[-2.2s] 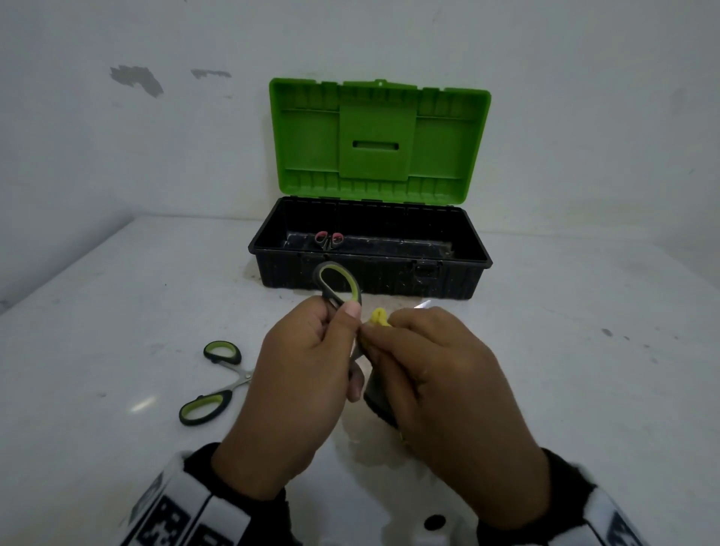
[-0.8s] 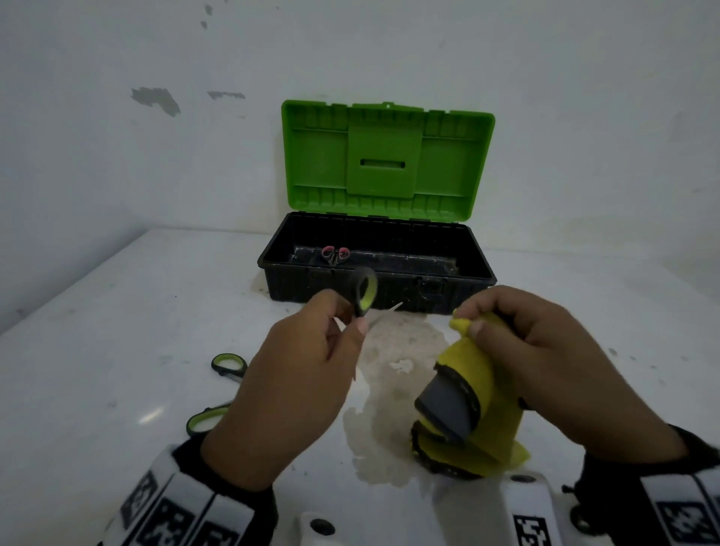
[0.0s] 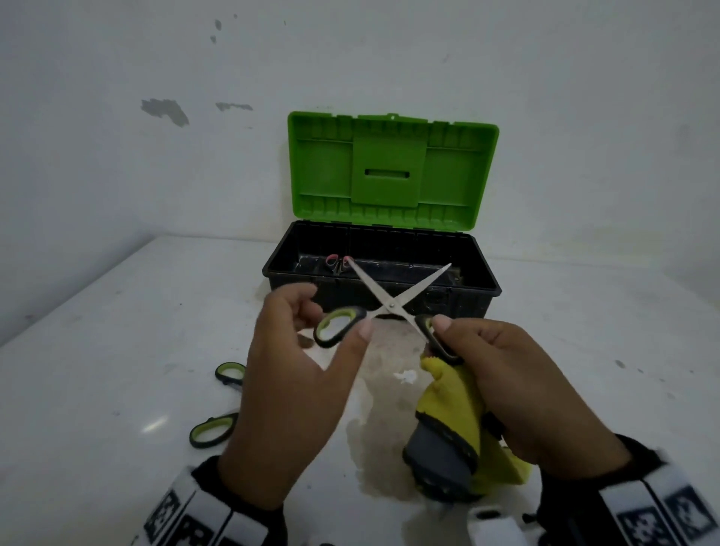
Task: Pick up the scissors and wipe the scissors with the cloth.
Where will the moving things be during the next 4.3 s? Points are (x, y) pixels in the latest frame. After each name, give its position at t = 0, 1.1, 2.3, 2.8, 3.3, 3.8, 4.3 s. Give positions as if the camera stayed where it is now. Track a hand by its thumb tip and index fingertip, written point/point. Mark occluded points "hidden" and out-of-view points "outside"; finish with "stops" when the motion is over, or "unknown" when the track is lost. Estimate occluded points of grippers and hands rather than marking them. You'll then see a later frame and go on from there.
green and black scissors: (390, 306) (380, 322) (391, 345) (387, 343) (384, 341) (378, 343) (373, 343)
yellow and grey cloth: (456, 433) (489, 403) (426, 414) (445, 401) (440, 409) (445, 396) (458, 390)
left hand: (372, 316)/(325, 288) (318, 314)/(354, 313) (334, 344)/(364, 339) (328, 340)/(360, 339) (323, 338)/(355, 338) (317, 341)/(348, 337) (316, 337)/(345, 336)
right hand: (435, 314)/(425, 364) (463, 336)/(480, 301) (422, 365)/(425, 342) (440, 328)/(438, 314) (432, 337)/(431, 320) (447, 320)/(445, 307) (470, 312)/(469, 300)

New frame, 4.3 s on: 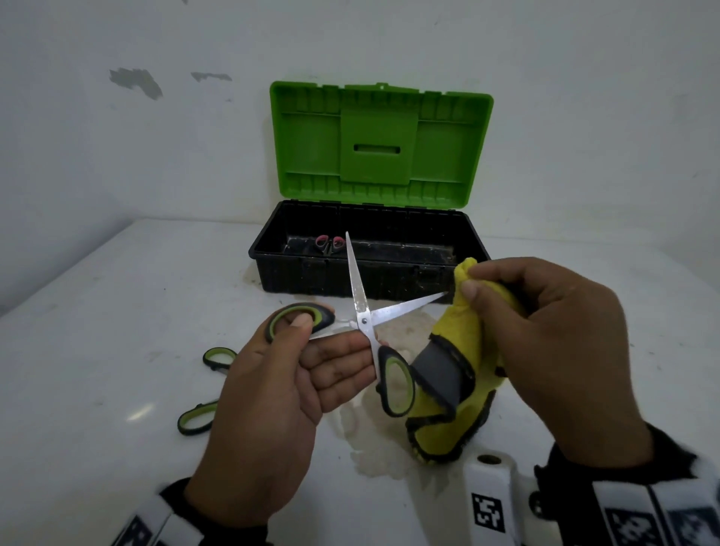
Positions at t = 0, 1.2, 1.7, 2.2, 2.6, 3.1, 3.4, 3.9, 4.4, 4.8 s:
green and black scissors: (364, 321) (376, 320) (371, 321) (376, 325) (381, 330) (374, 335) (374, 338) (372, 330) stops
yellow and grey cloth: (453, 366) (425, 406) (420, 427) (420, 432) (434, 450) (418, 448) (413, 453) (412, 457) (420, 456) (412, 451)
left hand: (305, 316)/(335, 314) (316, 308)/(346, 309) (322, 306)/(350, 308) (326, 308)/(355, 310) (336, 316)/(367, 318) (324, 317)/(352, 318) (326, 318)/(354, 320) (324, 312)/(355, 314) stops
right hand: (466, 286)/(465, 273) (405, 331)/(394, 311) (383, 356)/(377, 330) (382, 337)/(372, 317) (389, 349)/(381, 337) (385, 352)/(370, 348) (377, 353)/(361, 347) (367, 356)/(354, 339) (372, 331)/(358, 322) (371, 342)/(363, 332)

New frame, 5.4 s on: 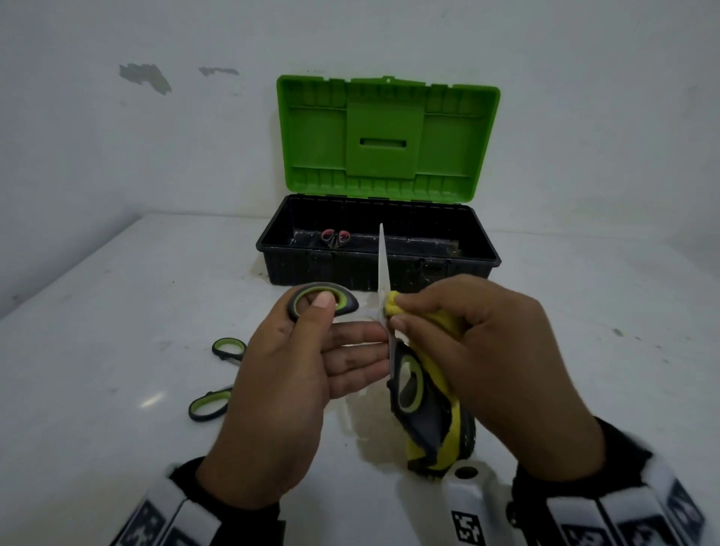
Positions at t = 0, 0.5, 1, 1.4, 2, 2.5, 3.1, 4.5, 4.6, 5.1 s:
green and black scissors: (382, 314) (389, 316) (389, 312) (370, 311) (385, 319) (378, 327) (358, 323) (368, 346) (371, 349) (365, 352)
yellow and grey cloth: (433, 394) (442, 393) (446, 392) (473, 370) (446, 390) (463, 388) (490, 392) (427, 418) (436, 399) (430, 396)
left hand: (322, 294)/(351, 300) (323, 303)/(353, 307) (320, 301)/(353, 305) (305, 302)/(337, 309) (319, 312)/(347, 305) (323, 311)/(344, 315) (295, 293)/(327, 312) (358, 307)/(364, 348) (359, 307)/(362, 350) (353, 314)/(357, 355)
right hand: (398, 320)/(396, 301) (410, 305)/(414, 302) (417, 301)/(418, 303) (477, 272)/(477, 284) (428, 292)/(428, 301) (458, 292)/(459, 306) (490, 285)/(492, 296) (386, 337)/(381, 331) (400, 320)/(398, 316) (402, 321)/(401, 320)

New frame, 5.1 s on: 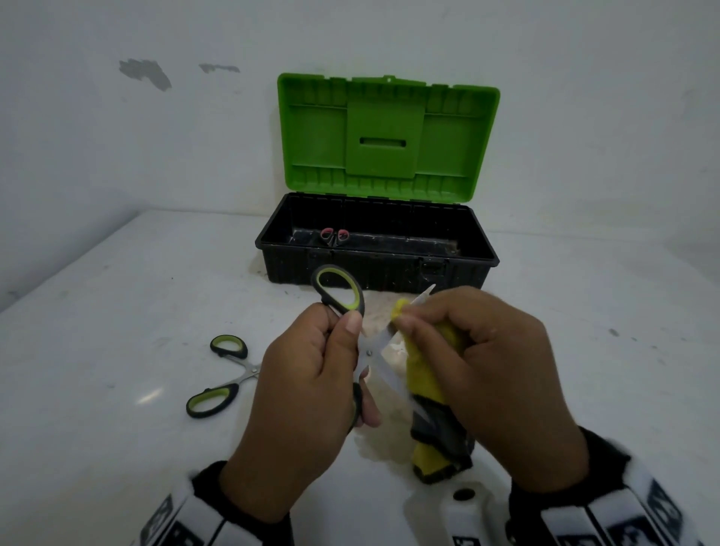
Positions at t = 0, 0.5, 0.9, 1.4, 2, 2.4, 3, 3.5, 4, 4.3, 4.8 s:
green and black scissors: (369, 352) (357, 358) (364, 345) (364, 343) (344, 327) (356, 340) (358, 350) (353, 355) (360, 348) (361, 343) (347, 346)
yellow and grey cloth: (433, 396) (466, 367) (433, 391) (416, 411) (440, 448) (416, 399) (435, 378) (430, 380) (417, 389) (411, 392) (437, 369)
left hand: (357, 314)/(361, 355) (342, 320)/(349, 361) (348, 304)/(347, 351) (352, 303)/(350, 346) (329, 293)/(335, 329) (343, 303)/(346, 340) (349, 311)/(350, 345) (348, 319)/(345, 349) (363, 332)/(360, 343) (363, 321)/(359, 341) (333, 315)/(336, 348)
right hand: (405, 321)/(404, 321) (463, 277)/(464, 279) (410, 328)/(407, 317) (389, 347)/(387, 333) (413, 394)/(407, 388) (382, 329)/(381, 318) (421, 294)/(423, 289) (417, 292)/(413, 292) (390, 299)/(382, 300) (383, 302)/(375, 301) (438, 280)/(435, 280)

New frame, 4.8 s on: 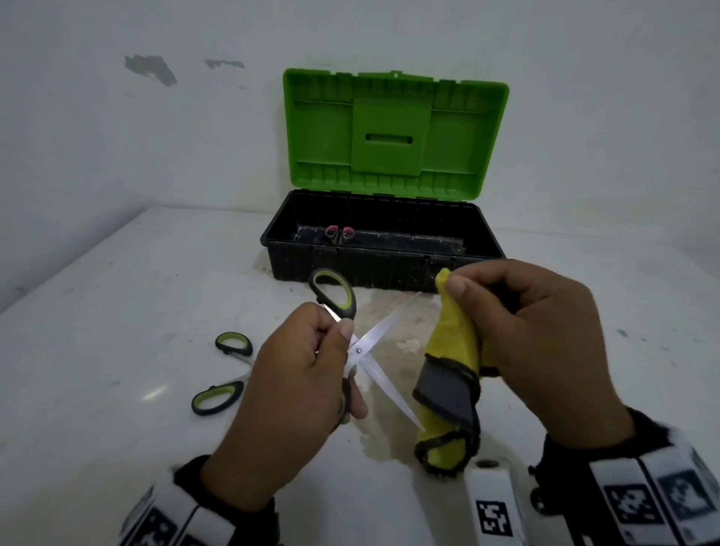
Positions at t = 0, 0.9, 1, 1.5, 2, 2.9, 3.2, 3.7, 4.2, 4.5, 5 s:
green and black scissors: (358, 350) (400, 377) (393, 368) (386, 362) (397, 386) (383, 381) (360, 347) (362, 339) (368, 332) (368, 332) (322, 315)
yellow and grey cloth: (450, 375) (431, 300) (420, 300) (417, 335) (435, 383) (451, 392) (468, 351) (392, 368) (389, 384) (401, 394) (467, 387)
left hand: (343, 319)/(346, 353) (387, 343)/(388, 377) (382, 335)/(384, 371) (378, 328)/(377, 361) (397, 357)/(388, 380) (371, 324)/(365, 344) (332, 295)/(342, 314) (336, 285)/(341, 302) (347, 287)/(347, 305) (330, 292)/(337, 310) (276, 281)/(292, 295)
right hand: (452, 284)/(448, 284) (478, 252)/(479, 248) (457, 267)/(461, 256) (429, 371)/(417, 317) (407, 389)/(421, 360) (445, 363)/(465, 346) (493, 297)/(505, 302) (408, 323)/(416, 352) (378, 342)/(377, 353) (391, 346)/(386, 359) (470, 335)/(468, 353)

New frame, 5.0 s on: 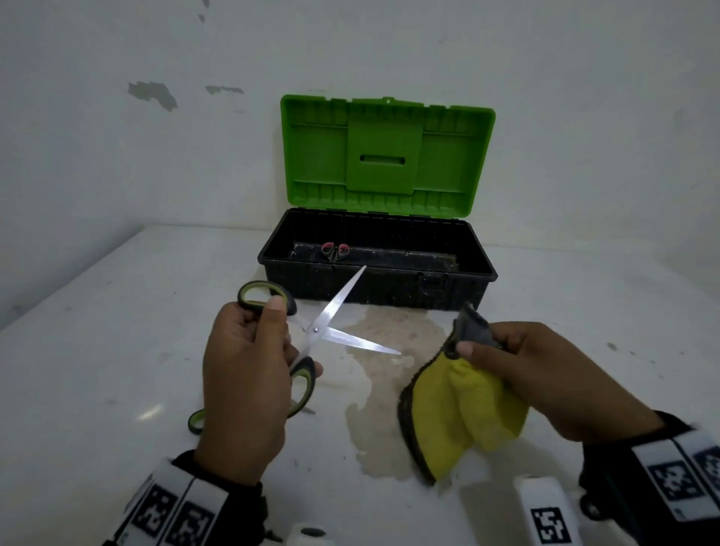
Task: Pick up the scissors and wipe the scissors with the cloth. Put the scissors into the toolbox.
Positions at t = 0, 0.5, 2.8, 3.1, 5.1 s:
green and black scissors: (316, 330) (318, 306) hidden hidden hidden
yellow and grey cloth: (461, 400) (471, 415) (489, 400) stops
left hand: (271, 297)/(287, 310) (277, 290)/(287, 286) unknown
right hand: (459, 348)/(458, 365) (440, 341)/(459, 324) unknown

